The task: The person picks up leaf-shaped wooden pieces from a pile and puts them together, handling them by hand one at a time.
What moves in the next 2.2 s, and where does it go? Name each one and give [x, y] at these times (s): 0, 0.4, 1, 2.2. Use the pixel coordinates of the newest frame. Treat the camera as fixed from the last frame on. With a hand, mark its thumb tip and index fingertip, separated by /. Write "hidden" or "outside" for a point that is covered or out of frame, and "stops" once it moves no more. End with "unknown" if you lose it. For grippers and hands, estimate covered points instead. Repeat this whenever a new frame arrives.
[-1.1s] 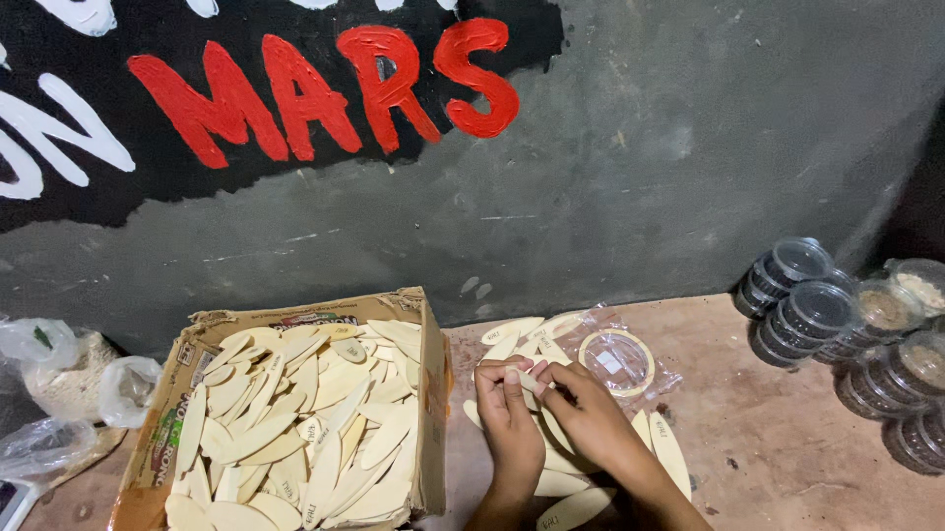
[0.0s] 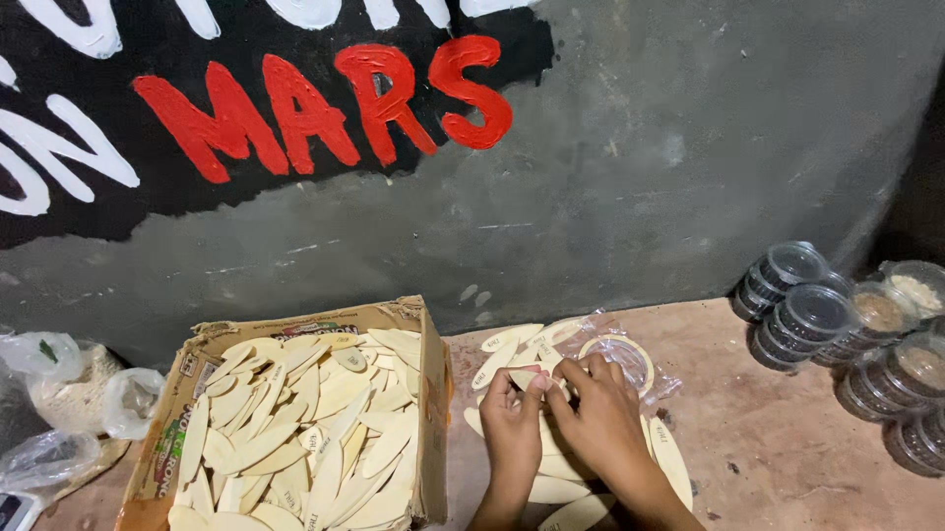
left hand: [541, 377]/[540, 375] [515, 367]/[517, 368] [529, 375]/[529, 373] [551, 381]/[532, 372]

